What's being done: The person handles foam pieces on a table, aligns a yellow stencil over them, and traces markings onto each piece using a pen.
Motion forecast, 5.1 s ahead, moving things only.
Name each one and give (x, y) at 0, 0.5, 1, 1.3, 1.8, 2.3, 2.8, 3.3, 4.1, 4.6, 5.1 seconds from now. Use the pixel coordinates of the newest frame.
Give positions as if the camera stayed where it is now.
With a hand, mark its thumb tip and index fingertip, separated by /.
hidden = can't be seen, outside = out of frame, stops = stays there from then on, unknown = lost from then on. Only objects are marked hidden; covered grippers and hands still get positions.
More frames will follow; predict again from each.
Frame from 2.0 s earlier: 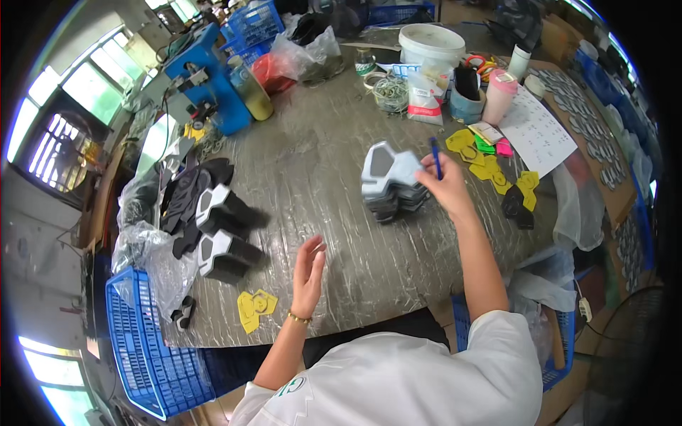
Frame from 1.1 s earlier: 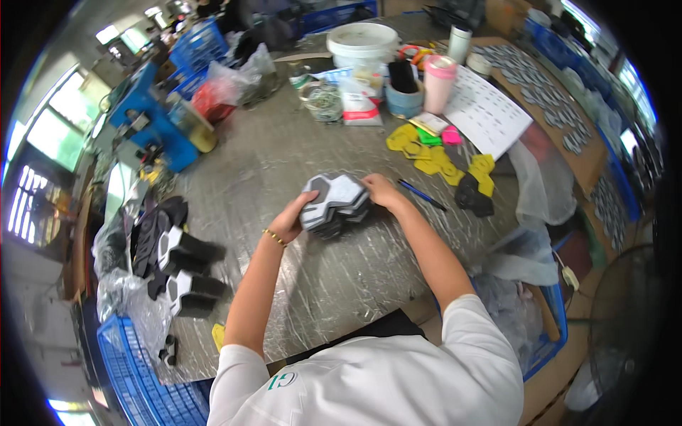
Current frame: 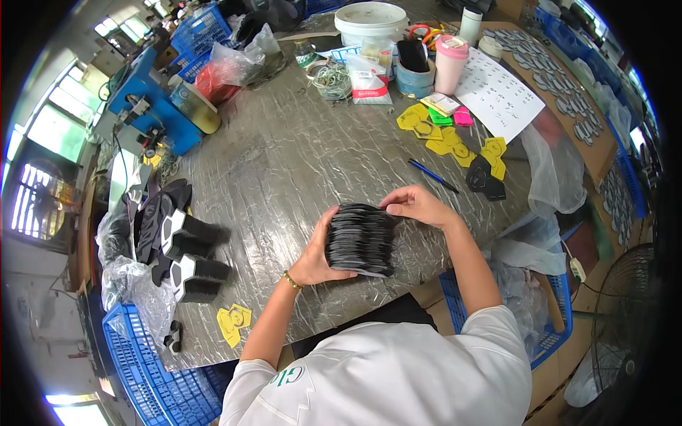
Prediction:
stack of grey and black foam pieces: (360, 241) (362, 246) (363, 238) (365, 232) (359, 239) (361, 235) (274, 280) (244, 279) (306, 292) (297, 257) (298, 228)
thin rubber band: hidden hidden hidden hidden hidden hidden hidden hidden (369, 222) (263, 263) (307, 229)
left hand: (352, 275)/(335, 207) (350, 284)/(341, 215) (356, 273)/(332, 195) (365, 270)/(332, 195) (351, 275)/(342, 203) (364, 271)/(335, 212) (264, 305)/(264, 275) (241, 281)/(266, 262) (266, 301)/(284, 278) (285, 270)/(288, 255) (270, 236)/(290, 224)
right hand: (384, 211)/(377, 208) (358, 171)/(362, 186) (364, 194)/(360, 198) (370, 199)/(365, 184) (353, 214)/(352, 196) (326, 112)/(327, 100) (334, 74)/(334, 70) (279, 167)/(280, 163) (407, 161)/(389, 186) (299, 326)/(283, 281) (419, 180)/(425, 169)

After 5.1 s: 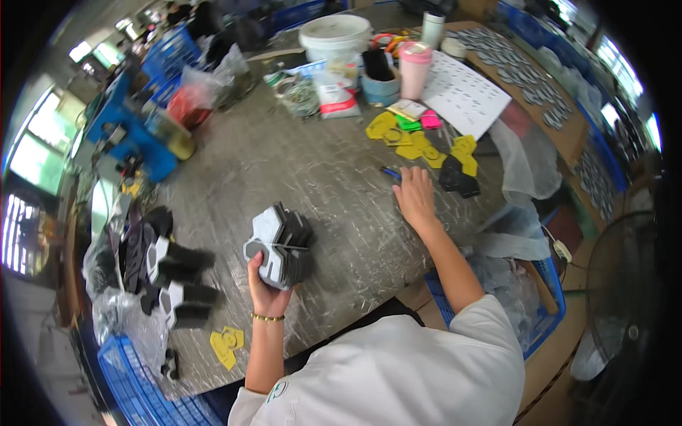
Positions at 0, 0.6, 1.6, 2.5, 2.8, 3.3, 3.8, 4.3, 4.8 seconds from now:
stack of grey and black foam pieces: (279, 246) (337, 226) (481, 165) stops
blue pen: (396, 177) (474, 197) (512, 284) (390, 170) (392, 139) (396, 138) (362, 172) (340, 165) (348, 183)
thin rubber band: (288, 246) (342, 235) hidden hidden hidden hidden hidden hidden hidden
grey foam piece with black back: (457, 178) (447, 180) (513, 234) (327, 218) (327, 218) (327, 218) (327, 218) (327, 218) (334, 221)
yellow stencil: (387, 129) (387, 129) (387, 129) (387, 129) (384, 124) (363, 160) (340, 203) (321, 200) (332, 212)
left hand: (252, 257)/(271, 243) (307, 231)/(320, 221) (465, 147)/(457, 154) outside/(99, 370) outside outside/(200, 415) (173, 386)/(206, 390) (282, 235)/(268, 221) (325, 238)/(306, 212)
right hand: (392, 186)/(396, 175) (462, 200)/(469, 198) (509, 269)/(514, 271) (384, 180)/(390, 162) (396, 144)/(400, 135) (388, 149)/(387, 150) (357, 179)/(361, 181) (333, 174)/(337, 176) (342, 189)/(346, 187)

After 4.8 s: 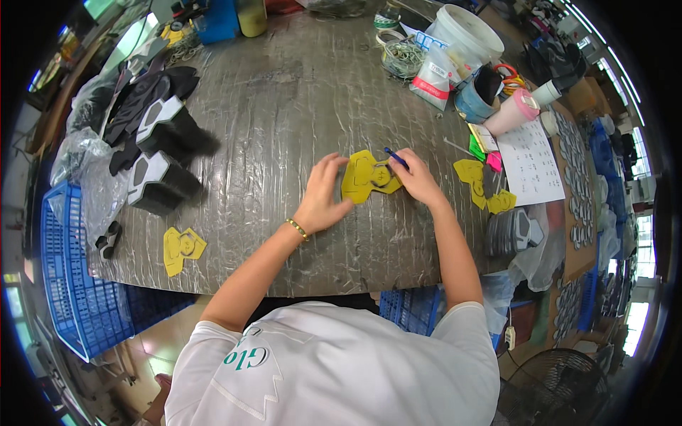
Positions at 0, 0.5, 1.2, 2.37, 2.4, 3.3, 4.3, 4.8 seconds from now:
blue pen: (399, 161) (388, 193) (393, 199) (386, 256) stops
grey foam piece with black back: (367, 186) (366, 191) (364, 190) (355, 235) stops
yellow stencil: (370, 177) (362, 189) (361, 185) (358, 237) stops
left hand: (346, 196)/(345, 160) (349, 218)/(344, 187) (343, 217)/(345, 194) (333, 262)/(339, 230) (335, 262)/(340, 230) (334, 264)/(336, 236) (333, 264)/(334, 236) (334, 263)/(333, 231)
right hand: (388, 162)/(391, 162) (377, 208)/(386, 180) (385, 204)/(385, 188) (374, 264)/(378, 239) (374, 265)/(378, 240) (375, 267)/(380, 243) (373, 266)/(381, 240) (374, 263)/(383, 239)

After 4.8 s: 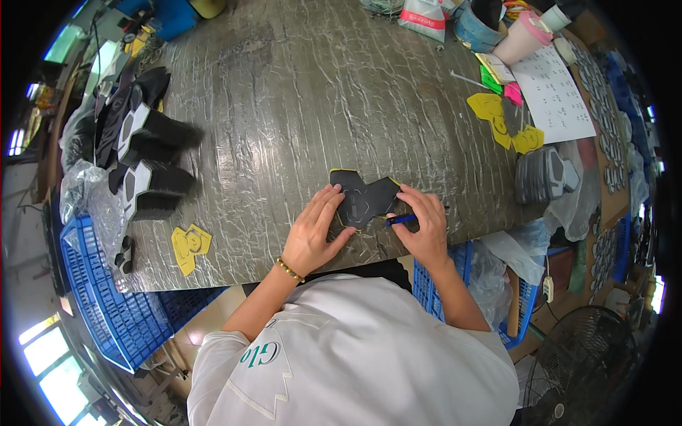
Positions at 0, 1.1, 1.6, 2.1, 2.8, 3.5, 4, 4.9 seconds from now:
blue pen: (405, 219) (434, 193) (398, 186) (397, 177) (425, 179) (460, 171) (458, 170) (481, 138)
grey foam piece with black back: (364, 199) (325, 152) (298, 167) (300, 175) (307, 184) (309, 186) (329, 202) (323, 202)
yellow stencil: (364, 198) (364, 198) (359, 196) (358, 196) (375, 185) (396, 162) (401, 165) (420, 115)
left hand: (349, 229)/(341, 196) (285, 150)/(288, 152) (260, 159)/(271, 167) (263, 166)/(274, 172) (266, 171)/(280, 179) (279, 191)/(277, 187) (317, 231)/(307, 208) (229, 214)/(204, 199)
right hand: (394, 223)/(400, 195) (430, 183)/(434, 171) (393, 192)/(398, 168) (388, 197)/(397, 170) (406, 182)/(414, 172) (437, 168)/(436, 160) (437, 170)/(438, 164) (465, 138)/(474, 124)

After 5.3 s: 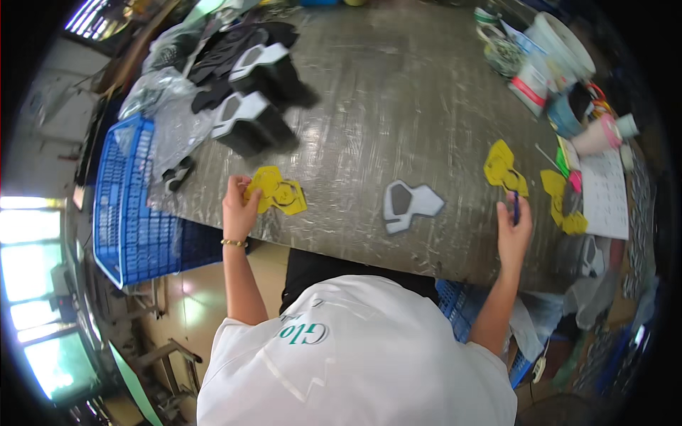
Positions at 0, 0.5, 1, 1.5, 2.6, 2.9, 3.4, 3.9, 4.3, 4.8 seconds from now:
blue pen: (516, 208) (475, 220) (476, 197) (447, 204) (437, 237) (433, 239) (430, 241) (432, 244) stops
yellow stencil: (275, 192) (379, 194) (429, 191) (415, 203) (406, 211) stops
left hand: (260, 192)/(249, 181) (355, 190)/(349, 175) (384, 192)/(379, 183) (394, 233)/(389, 199) (378, 243)/(383, 224) (377, 242)/(382, 224) (376, 243)/(382, 227) (380, 237)/(378, 230) (379, 237)/(398, 219) (381, 237)/(399, 219)
right hand: (500, 205)/(510, 195) (456, 214)/(457, 207) (449, 191)/(453, 182) (434, 207)/(442, 200) (431, 234)/(434, 218) (429, 235)/(433, 219) (426, 234)/(432, 218) (427, 235)/(436, 218) stops

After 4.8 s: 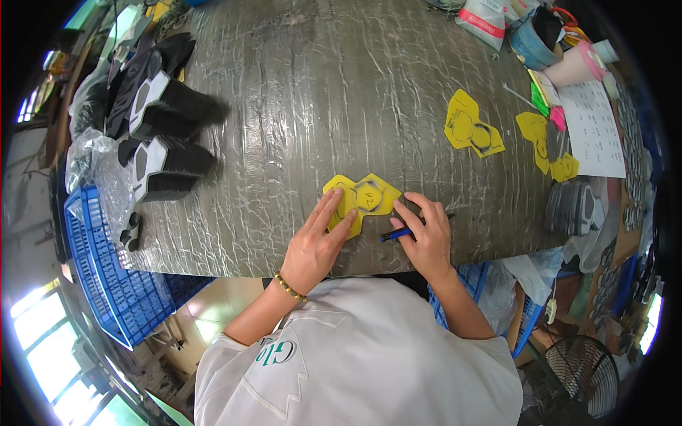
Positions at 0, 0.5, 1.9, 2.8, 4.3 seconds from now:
blue pen: (401, 232) (395, 223) (412, 180) (411, 178) (434, 187)
left hand: (340, 236)/(353, 213) (342, 234)/(354, 213) (352, 228)/(360, 198) stops
right hand: (394, 223)/(397, 203) (385, 218)/(393, 201) (377, 181)/(380, 179) (377, 181)/(380, 179) (402, 189)/(406, 188)

